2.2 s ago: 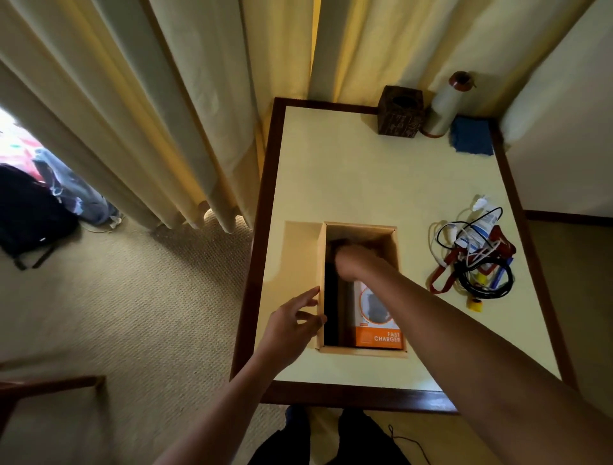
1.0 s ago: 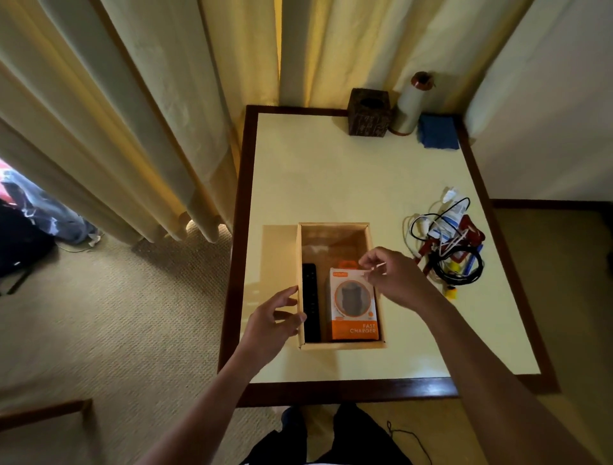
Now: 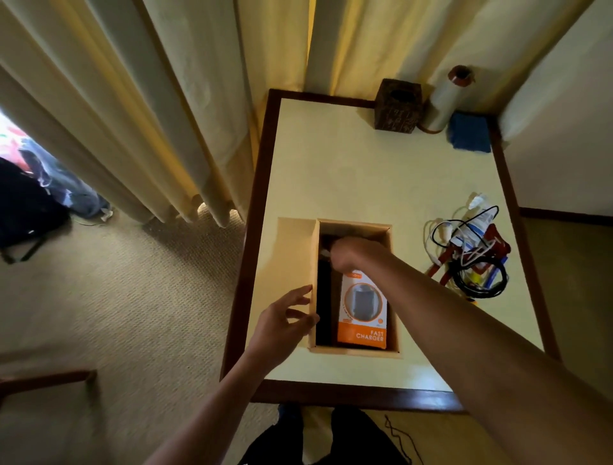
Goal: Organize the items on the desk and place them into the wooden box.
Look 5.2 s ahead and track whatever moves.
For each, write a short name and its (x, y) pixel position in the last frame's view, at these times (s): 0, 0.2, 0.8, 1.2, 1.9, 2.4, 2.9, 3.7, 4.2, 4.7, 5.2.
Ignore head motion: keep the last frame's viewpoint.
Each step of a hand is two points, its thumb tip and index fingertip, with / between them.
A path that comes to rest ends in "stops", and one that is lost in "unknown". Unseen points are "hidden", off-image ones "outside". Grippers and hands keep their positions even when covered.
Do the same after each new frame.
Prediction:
left hand: (315, 315)/(310, 285) (316, 315)/(310, 285) (316, 315)/(309, 285) (316, 315)/(309, 285) (304, 355)/(303, 334) outside (262, 419)/(265, 414) (271, 443)/(275, 435) outside (368, 312)/(381, 307) (337, 257)/(321, 231)
right hand: (340, 264)/(339, 262) (340, 263)/(346, 271) (344, 249)/(344, 248) (352, 251)/(356, 249) (410, 367)/(400, 370) outside (313, 381)/(312, 379) (335, 399)/(334, 391) outside (544, 317)/(544, 312) (509, 195)/(506, 200)

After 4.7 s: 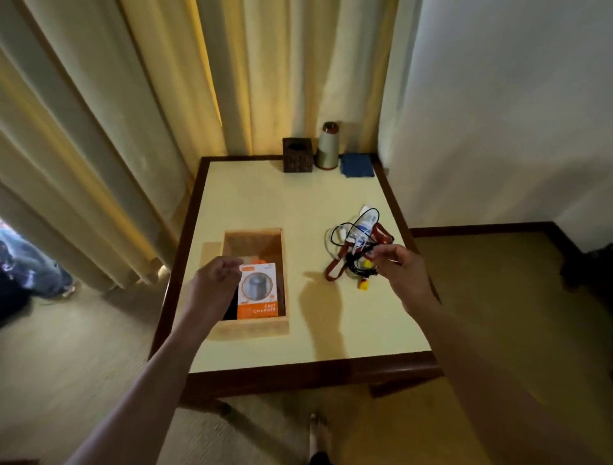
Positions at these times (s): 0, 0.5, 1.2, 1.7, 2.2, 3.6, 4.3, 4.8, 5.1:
white tube with yellow label: (362, 228) (362, 228) (361, 220) (331, 187) (251, 237) (234, 277) (236, 296) stops
left hand: (237, 269)/(244, 263) (237, 253)/(224, 237) (222, 257)/(224, 241) (226, 256)/(224, 238) (235, 246)/(246, 243) (217, 289)/(215, 266) stops
right hand: (376, 259)/(373, 254) (371, 196)/(374, 201) (357, 199)/(365, 200) (340, 187)/(344, 171) (278, 232)/(271, 205) (238, 261)/(235, 248) (233, 280)/(243, 251) (248, 302)/(250, 260) (278, 262)/(279, 247)

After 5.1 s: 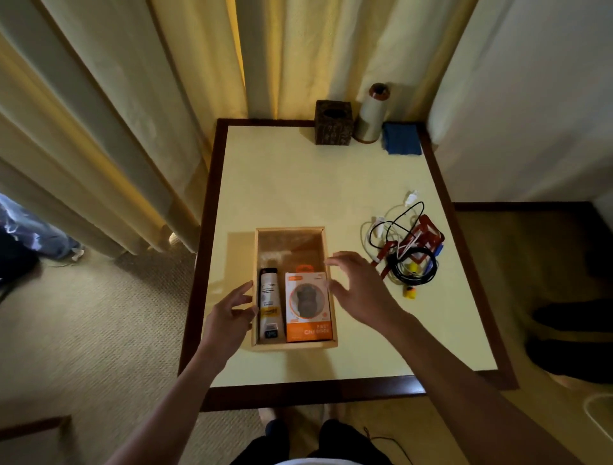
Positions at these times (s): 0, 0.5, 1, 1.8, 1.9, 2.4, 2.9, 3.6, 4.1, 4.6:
small white dropper bottle: (378, 228) (378, 228) (376, 219) (369, 198) (354, 216) (285, 241) (278, 249) (268, 259) stops
left hand: (257, 305)/(253, 278) (254, 305)/(252, 281) (254, 307)/(254, 287) (255, 312)/(254, 292) (256, 311)/(254, 291) (258, 303)/(252, 282) (258, 305)/(251, 280) (257, 305)/(252, 283) (261, 261)/(254, 251) (257, 244)/(259, 239)
right hand: (327, 281)/(326, 260) (427, 206)/(424, 205) (371, 219)/(383, 208) (379, 203)/(377, 205) (361, 225)/(362, 215) (279, 249)/(287, 241) (274, 255)/(273, 255) (280, 257)/(275, 245) (343, 226)/(335, 220) (413, 188)/(411, 191)

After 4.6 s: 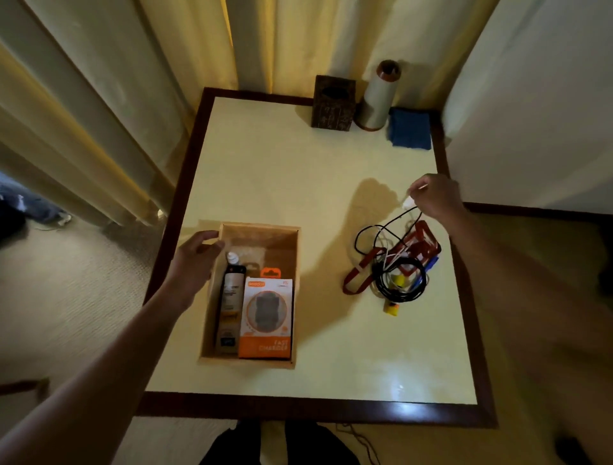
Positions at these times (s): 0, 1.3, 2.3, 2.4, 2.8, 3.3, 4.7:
small white bottle: (409, 202) (369, 176) (240, 248) (241, 248) (233, 246) stops
left hand: (221, 240)/(224, 235) (222, 243)/(222, 235) (219, 265)/(219, 238) stops
right hand: (411, 190)/(409, 194) (364, 169)/(364, 166) (234, 249)/(235, 250) (236, 250)/(237, 251) (248, 252)/(252, 254) (247, 255)/(249, 251) (386, 319)/(402, 322)

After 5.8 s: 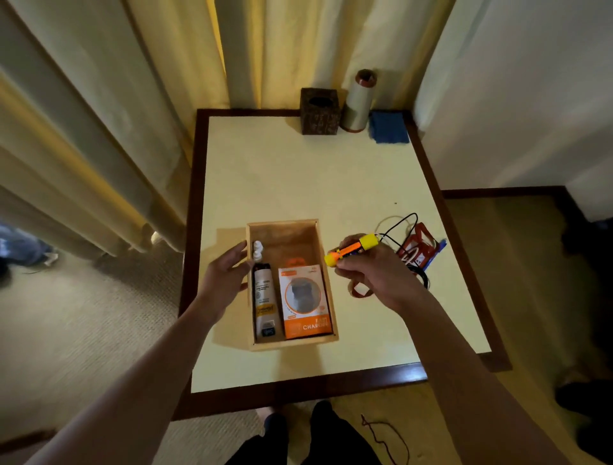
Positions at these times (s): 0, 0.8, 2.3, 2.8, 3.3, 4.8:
yellow and orange highlighter: (351, 249) (271, 249) (264, 246) stops
blue pen: (435, 253) (435, 253) (435, 253) (439, 249) (444, 246) (288, 260)
left hand: (253, 260)/(253, 240) (250, 260)/(247, 237) (250, 262)/(247, 238) (249, 259)/(243, 242) (252, 258)/(241, 245) (256, 310)/(246, 281)
right hand: (338, 262)/(339, 250) (270, 254)/(273, 244) (284, 241)/(282, 237) (399, 240)/(394, 234) (435, 250)/(437, 259) (284, 258)/(285, 220)

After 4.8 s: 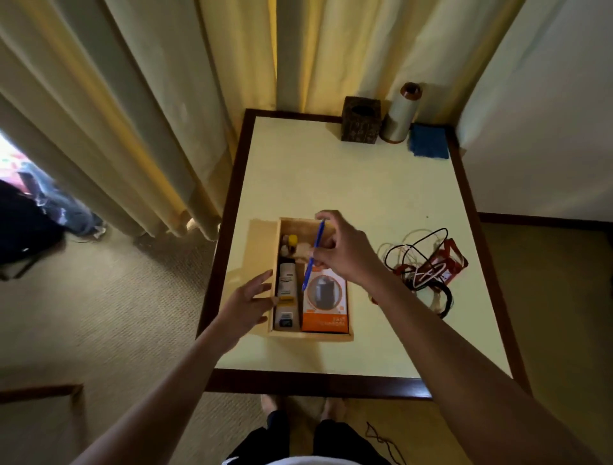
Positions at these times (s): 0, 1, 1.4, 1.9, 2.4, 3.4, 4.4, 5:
blue pen: (313, 255) hidden hidden (279, 297) stops
red lanyard with ID badge: (444, 263) (444, 263) (444, 263) (444, 263) (445, 263) (462, 250) (434, 186) (530, 10)
left hand: (277, 299)/(271, 271) (275, 299)/(271, 268) (275, 298)/(271, 269) (276, 295)/(272, 268) (278, 295)/(278, 272) (282, 295)/(285, 275) (442, 193)/(433, 140) outside
right hand: (310, 253)/(316, 217) (297, 279)/(295, 272) (299, 277)/(298, 276) (345, 245)/(346, 240) (453, 259)/(461, 261) (471, 248)/(480, 247) (448, 171)/(458, 157) (572, 52)/(565, 31)

